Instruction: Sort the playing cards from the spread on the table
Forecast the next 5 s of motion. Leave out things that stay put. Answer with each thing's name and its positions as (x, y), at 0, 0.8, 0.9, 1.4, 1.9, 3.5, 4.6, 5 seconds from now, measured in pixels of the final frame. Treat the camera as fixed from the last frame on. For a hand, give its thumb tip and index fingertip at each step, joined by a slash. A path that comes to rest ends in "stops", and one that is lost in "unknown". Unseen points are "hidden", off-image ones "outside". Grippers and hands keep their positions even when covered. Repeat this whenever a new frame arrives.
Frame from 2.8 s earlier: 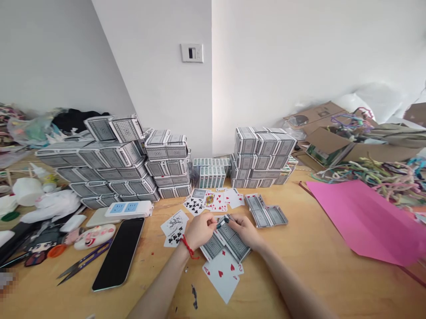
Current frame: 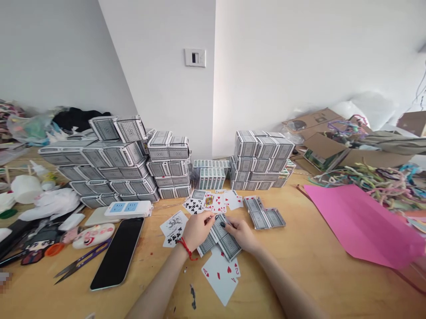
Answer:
interlocked grey-backed playing card piece: (220, 237) (217, 226) (217, 225) (217, 216) (223, 230) (212, 208) (199, 203) (201, 206)
queen of spades playing card: (220, 233) (220, 233) (220, 233) (220, 233) (220, 233) (220, 233) (223, 234) (231, 223)
left hand: (214, 218)/(216, 223) (209, 214)/(213, 207) (210, 214)/(213, 205) (209, 223)/(211, 215) (210, 215)/(211, 210) unknown
right hand: (224, 224)/(219, 227) (228, 222)/(226, 214) (229, 221)/(226, 212) (229, 218)/(225, 215) (230, 216)/(227, 215) (223, 220)/(220, 213) (220, 238)/(223, 229) (234, 218)/(235, 221)

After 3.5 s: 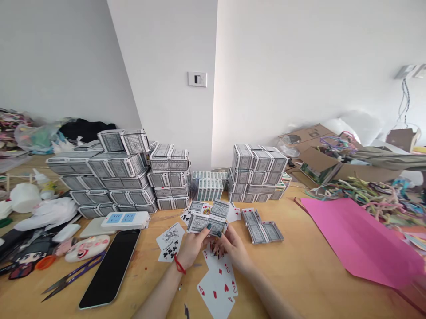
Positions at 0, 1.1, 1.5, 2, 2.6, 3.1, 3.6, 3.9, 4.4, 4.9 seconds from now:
interlocked grey-backed playing card piece: (210, 220) (197, 215) (199, 218) (203, 226) (210, 234) (209, 234) (210, 235) stops
queen of spades playing card: (216, 245) (221, 248) (229, 235) (236, 226) (227, 223) (227, 223) (227, 224) (227, 224) (225, 228) (224, 229)
right hand: (220, 233)/(218, 225) (218, 252)/(221, 243) (232, 231)/(233, 234) (240, 222)/(239, 229) (233, 226)/(232, 223) (235, 226)/(232, 223) (232, 227)/(231, 224) (232, 227)/(231, 223) (228, 230)/(229, 231) (229, 232)/(230, 233)

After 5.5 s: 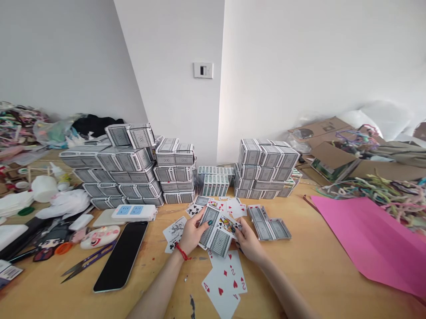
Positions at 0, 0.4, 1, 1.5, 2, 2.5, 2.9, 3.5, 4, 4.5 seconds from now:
interlocked grey-backed playing card piece: (215, 233) (214, 233) (214, 234) (213, 234) (213, 235) (214, 237) (216, 239) (220, 243) (220, 242) (221, 246)

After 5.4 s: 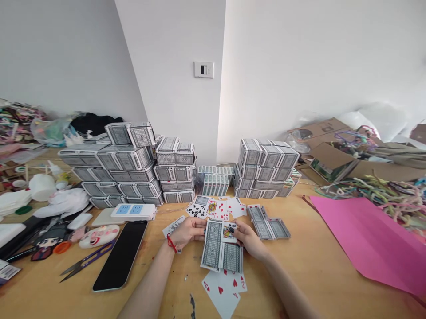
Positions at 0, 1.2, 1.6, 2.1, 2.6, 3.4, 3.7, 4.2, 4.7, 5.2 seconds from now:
interlocked grey-backed playing card piece: (221, 248) (221, 248) (222, 250) (221, 252) (220, 252) (221, 253) (221, 252) (220, 239) (223, 223) (221, 216)
queen of spades playing card: (229, 232) (230, 231) (229, 232) (228, 234) (227, 236) (227, 236) (227, 236) (223, 222) (213, 212) (206, 218)
left hand: (209, 233)/(215, 225) (206, 238)/(214, 225) (207, 240)/(216, 225) (210, 233)/(217, 227) (210, 229)/(216, 227) (212, 231)/(217, 230) (212, 232)/(218, 230) (208, 223)/(210, 221) (212, 223)/(210, 210) (209, 218)/(206, 213)
right hand: (230, 230)/(229, 231) (232, 228)/(232, 230) (230, 228)/(228, 233) (228, 231)/(226, 237) (226, 232)/(225, 238) (224, 231)/(226, 238) (225, 232)/(226, 238) (232, 225)/(229, 223) (230, 226)/(226, 221) (223, 230)/(223, 237)

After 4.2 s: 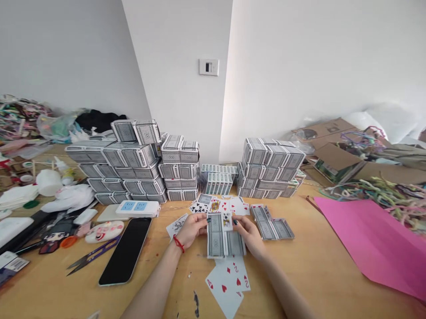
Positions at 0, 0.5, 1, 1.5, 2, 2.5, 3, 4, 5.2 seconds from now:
interlocked grey-backed playing card piece: (223, 237) (227, 222) (224, 215) (223, 215) (223, 215) (226, 213) (231, 211) (235, 209) (223, 217)
queen of spades playing card: (227, 221) (216, 211) (210, 216) (213, 223) (213, 223) (215, 219) hidden hidden hidden
left hand: (212, 221)/(214, 219) (216, 222)/(214, 208) (213, 216)/(210, 211) (218, 222)/(220, 218) (219, 222)/(221, 220) (222, 226)/(222, 215) (220, 227)/(222, 211) (233, 239)/(234, 219) (221, 222)/(221, 231)
right hand: (236, 224)/(232, 221) (234, 225)/(230, 220) (227, 229)/(226, 236) (232, 222)/(229, 228) (232, 223)/(230, 229) (233, 224)/(231, 228) (236, 221)/(231, 221) (234, 221)/(230, 219) (229, 225)/(221, 223)

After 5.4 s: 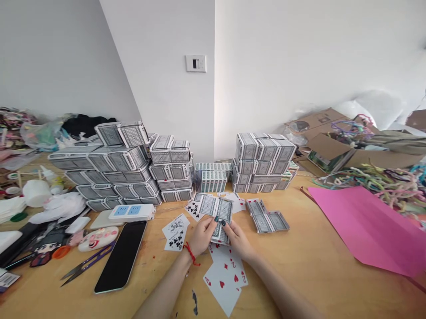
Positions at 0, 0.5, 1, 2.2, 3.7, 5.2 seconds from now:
interlocked grey-backed playing card piece: (218, 214) (223, 211) (219, 214) (217, 217) (223, 210) (208, 207)
left hand: (217, 220)/(218, 231) (219, 230)/(218, 230) (225, 231)/(218, 232) (222, 228)/(217, 237) (223, 228)/(223, 214) (204, 213)/(200, 203)
right hand: (224, 223)/(217, 223) (225, 224)/(224, 222) (225, 224)/(224, 213) (224, 223)/(221, 221) (229, 218)/(225, 212) (218, 255)/(223, 244)

